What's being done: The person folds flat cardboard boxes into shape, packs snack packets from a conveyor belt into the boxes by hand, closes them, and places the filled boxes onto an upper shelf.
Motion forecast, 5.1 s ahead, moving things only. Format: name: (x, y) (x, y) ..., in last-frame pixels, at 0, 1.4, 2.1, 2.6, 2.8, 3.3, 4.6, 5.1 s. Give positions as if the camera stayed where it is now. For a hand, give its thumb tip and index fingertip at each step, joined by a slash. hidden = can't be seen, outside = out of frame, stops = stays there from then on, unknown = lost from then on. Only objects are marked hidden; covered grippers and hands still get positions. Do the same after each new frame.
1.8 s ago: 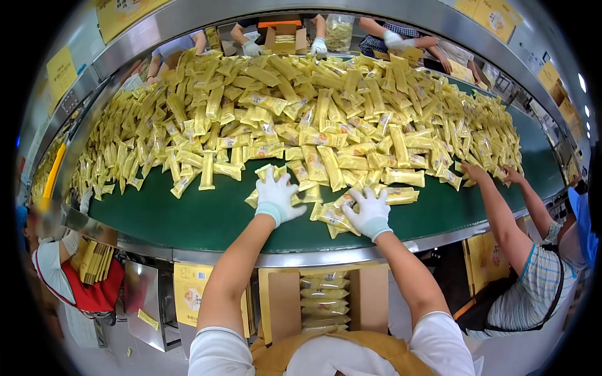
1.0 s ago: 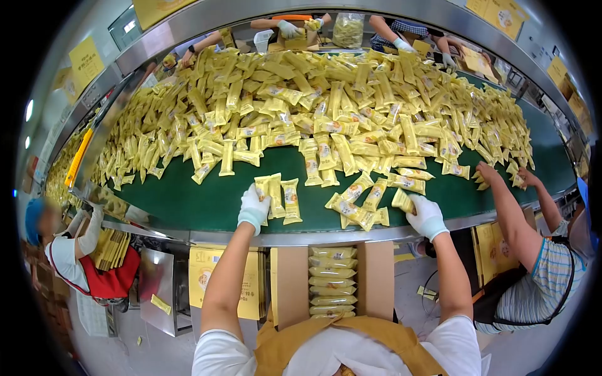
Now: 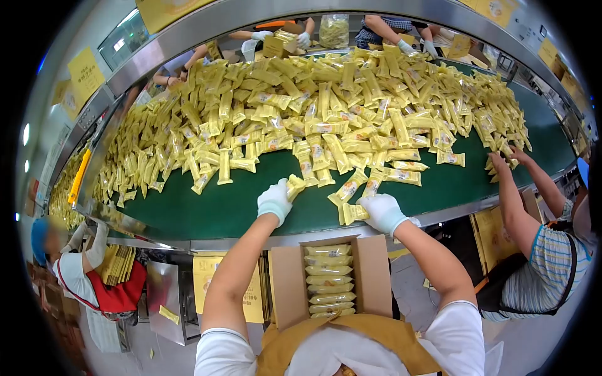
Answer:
bunch of yellow snack packets: (293, 188) (283, 206) (366, 192) (279, 208) (282, 207) (250, 207) (301, 268) (301, 268)
bunch of yellow snack packets: (356, 212) (378, 179) (392, 198) (362, 208) (362, 205) (308, 292) (306, 302) (306, 302)
left hand: (289, 203)/(283, 184) (291, 220)/(281, 195) (372, 208)/(360, 197) (287, 228)/(271, 192) (287, 227)/(266, 187) (261, 252)/(251, 203) (245, 232)/(250, 229) (282, 200)/(274, 171)
right hand: (370, 216)/(364, 206) (367, 173)/(373, 174) (381, 195)/(391, 188) (360, 228)/(370, 198) (360, 228)/(370, 182) (321, 310)/(295, 277) (400, 171)/(401, 165) (342, 159)/(357, 152)

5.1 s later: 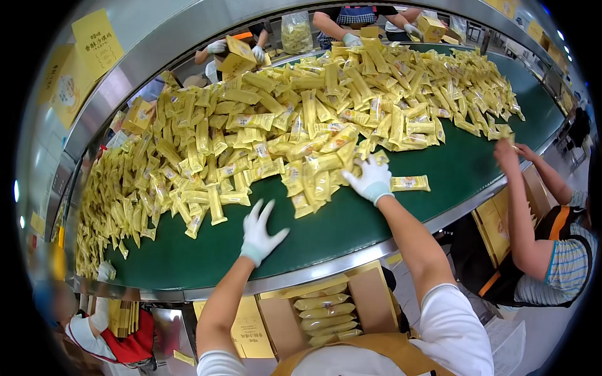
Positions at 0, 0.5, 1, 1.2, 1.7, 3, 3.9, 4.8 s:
bunch of yellow snack packets: hidden (285, 202) (258, 235) (262, 236) (263, 219) (256, 232) (261, 256) (295, 318)
bunch of yellow snack packets: hidden (347, 196) (374, 209) (375, 212) (344, 220) (305, 220) (324, 233) (302, 354)
left hand: (287, 233)/(271, 203) (293, 230)/(303, 206) (271, 261)/(270, 239) (276, 259)/(271, 237) (284, 219)/(266, 199) (257, 244)/(247, 231) (262, 270)/(250, 244) (299, 340)/(297, 312)
right hand: (344, 176)/(357, 163) (322, 229)/(323, 204) (374, 235)/(367, 206) (380, 229)/(384, 202) (352, 214)/(344, 211) (319, 217)/(316, 213) (332, 251)/(334, 213) (309, 353)/(295, 343)

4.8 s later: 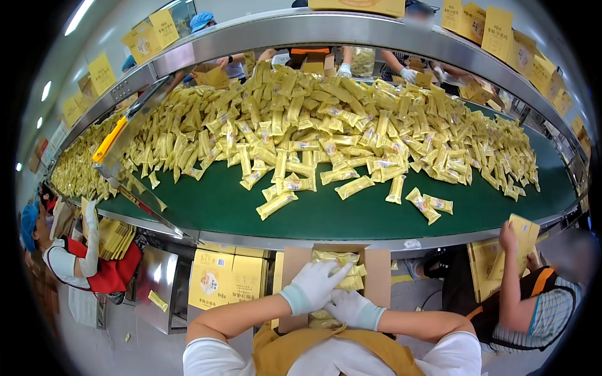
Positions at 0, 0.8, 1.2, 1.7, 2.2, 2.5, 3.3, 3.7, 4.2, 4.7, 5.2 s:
yellow cardboard box: (337, 288) (332, 286) (361, 251) (339, 178) (303, 5) hidden hidden hidden hidden hidden hidden
yellow cardboard box: hidden hidden (320, 290) (320, 290) (320, 290) (320, 290) (316, 289) (354, 290) (358, 290) (315, 295) (292, 290)
bunch of yellow snack packets: (327, 314) (342, 311) hidden hidden hidden hidden hidden hidden hidden hidden hidden
left hand: (338, 292)/(349, 262) (335, 313)/(342, 281) (299, 284)/(296, 266) (310, 220)/(281, 190) outside (272, 23)/(252, 12) (273, 268)/(258, 257) (266, 327)/(299, 332) (282, 339)/(305, 332) (281, 309)/(268, 305) (282, 294)/(284, 284)
right hand: (334, 314)/(324, 301) (347, 259)/(349, 253) (399, 237)/(404, 239) (409, 183)/(398, 180) outside (332, 24)/(340, 6) (362, 269)/(378, 261) (409, 260)/(414, 244) (406, 273)/(412, 253) (364, 296)/(369, 290) (303, 321)/(317, 291)

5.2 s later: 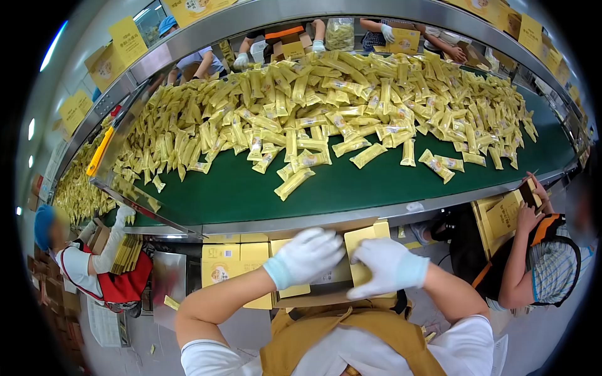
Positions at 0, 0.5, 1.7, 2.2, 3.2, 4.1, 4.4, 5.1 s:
bunch of yellow snack packets: hidden hidden hidden hidden (287, 175) (283, 197) (281, 197) (304, 204)
bunch of yellow snack packets: hidden hidden hidden hidden (406, 167) (405, 175) (354, 157) (333, 176)
left hand: (324, 270)/(324, 259) (337, 296)/(347, 246) (309, 255)/(302, 249) (296, 235)/(288, 216) (297, 175)/(292, 163) (278, 207)/(279, 194) (278, 207)/(274, 193) (299, 210)/(298, 197)
right hand: (353, 294)/(359, 261) (353, 264)/(377, 223) (357, 256)/(372, 222) (375, 218)/(378, 204) (343, 160)/(351, 151) (400, 176)/(409, 166) (355, 163)/(367, 153) (346, 178)/(340, 170)

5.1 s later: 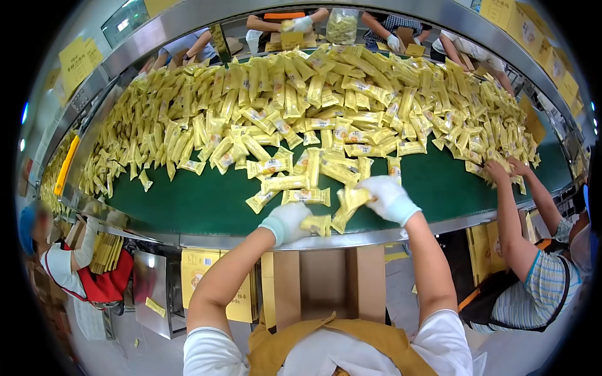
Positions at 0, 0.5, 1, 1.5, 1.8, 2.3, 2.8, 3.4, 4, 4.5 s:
bunch of yellow snack packets: (315, 225) (307, 197) (301, 209) (292, 180) (298, 206) (285, 208) (280, 259) (318, 271) (287, 269) (287, 269)
bunch of yellow snack packets: (354, 198) (357, 205) (366, 216) (322, 177) (335, 202) (346, 197) (299, 311) (303, 311) (290, 301) (290, 301)
left hand: (309, 231)/(308, 214) (297, 203)/(301, 189) (300, 231)/(294, 193) (292, 209)/(281, 171) (295, 229)/(288, 196) (287, 230)/(273, 188) (277, 291)/(277, 233) (313, 279)/(319, 252) (259, 218)/(277, 204) (286, 196)/(281, 174)
right hand: (367, 199)/(360, 190) (368, 215)/(367, 203) (367, 240)/(378, 203) (317, 201)/(332, 177) (338, 226)/(343, 194) (339, 226)/(352, 174) (312, 314)/(293, 287) (305, 309)/(309, 304) (366, 194)/(364, 182) (327, 176)/(340, 156)

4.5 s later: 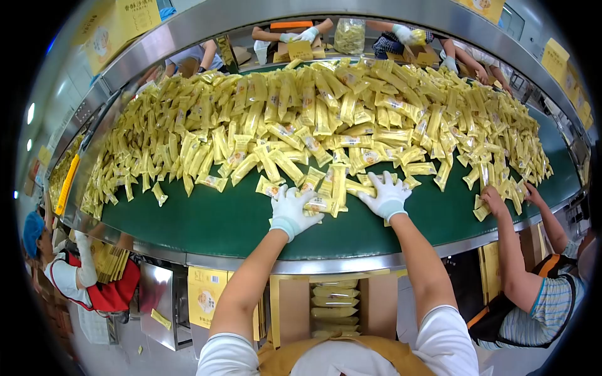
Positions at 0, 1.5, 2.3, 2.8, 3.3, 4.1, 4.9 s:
bunch of yellow snack packets: (306, 196) (270, 193) (272, 216) (278, 205) (305, 218) (242, 227) (317, 309)
bunch of yellow snack packets: (374, 188) (367, 203) (362, 222) (399, 220) (369, 232) (303, 325) (299, 339)
left hand: (319, 218)/(313, 195) (263, 205)/(264, 191) (274, 237)/(265, 201) (284, 191)/(291, 193) (317, 228)/(296, 204) (255, 237)/(243, 210) (316, 316)/(321, 285)
right hand: (361, 197)/(373, 175) (379, 209)/(373, 202) (363, 243)/(376, 205) (386, 215)/(403, 214) (365, 255)/(379, 228) (330, 341)/(303, 300) (309, 345)/(298, 322)

